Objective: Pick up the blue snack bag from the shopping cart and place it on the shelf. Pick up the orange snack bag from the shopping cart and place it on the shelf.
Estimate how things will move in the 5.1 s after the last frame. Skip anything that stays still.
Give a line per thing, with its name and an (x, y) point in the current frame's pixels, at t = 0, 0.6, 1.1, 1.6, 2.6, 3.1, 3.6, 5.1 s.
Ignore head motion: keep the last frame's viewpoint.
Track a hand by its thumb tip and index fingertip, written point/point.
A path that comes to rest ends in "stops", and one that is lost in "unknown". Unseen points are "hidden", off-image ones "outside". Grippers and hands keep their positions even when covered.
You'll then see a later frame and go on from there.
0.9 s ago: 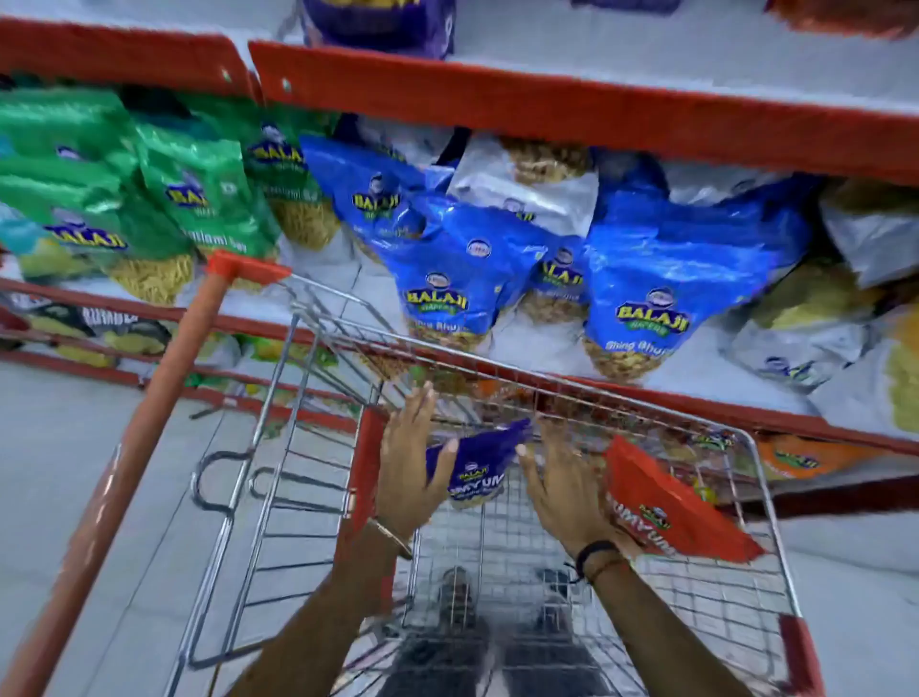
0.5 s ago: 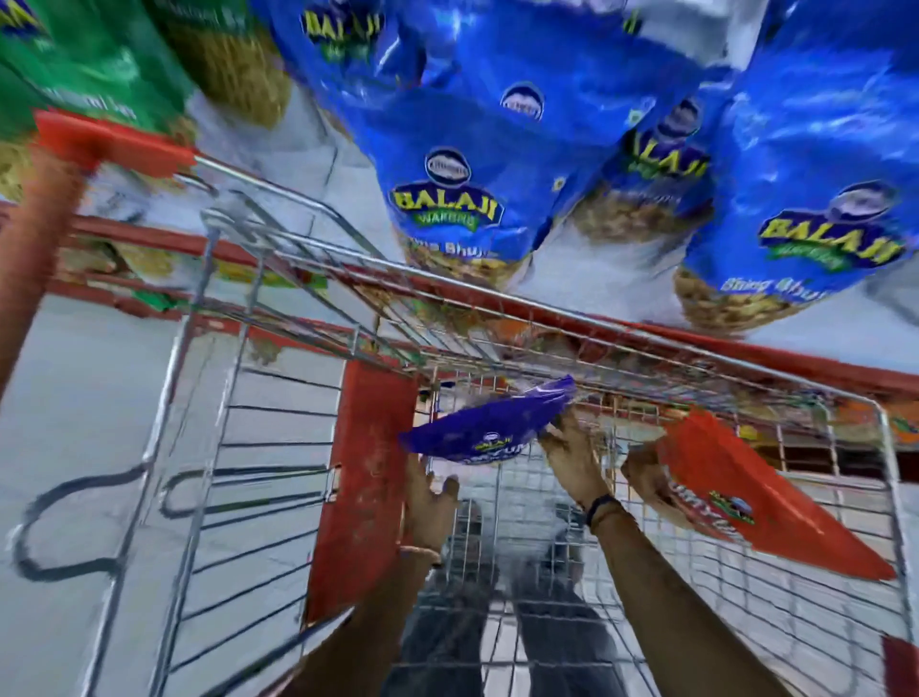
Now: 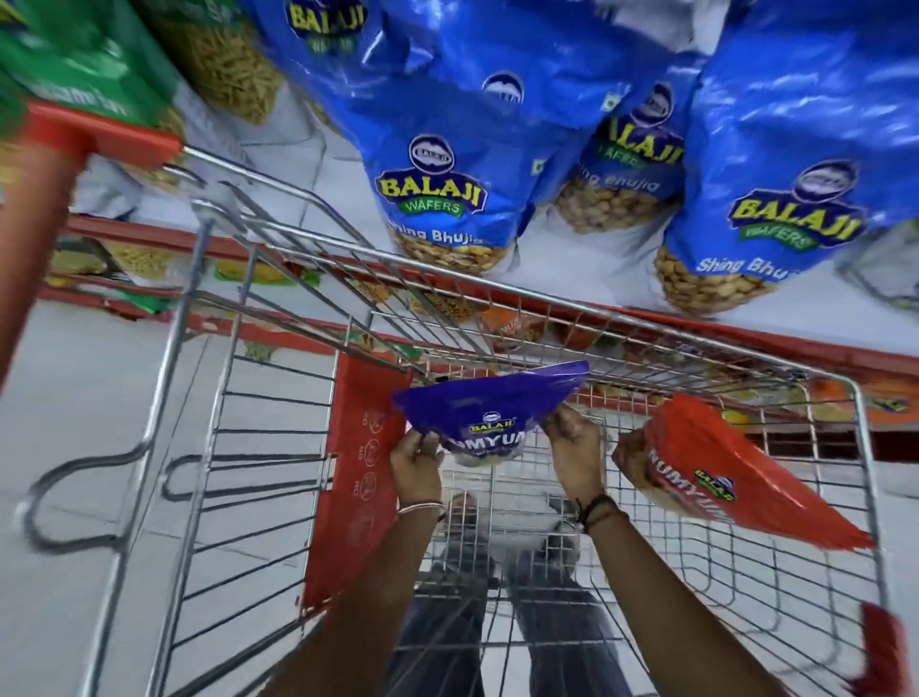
blue-purple Numyums snack bag: (491, 417) (877, 333) hidden hidden hidden hidden hidden hidden
orange Numyums snack bag: (718, 477) (718, 477) (718, 477) (718, 477) (718, 477) (718, 477) (683, 471) hidden
left hand: (437, 443)/(437, 434) (559, 328)/(561, 357) unknown
right hand: (542, 421)/(529, 406) outside unknown

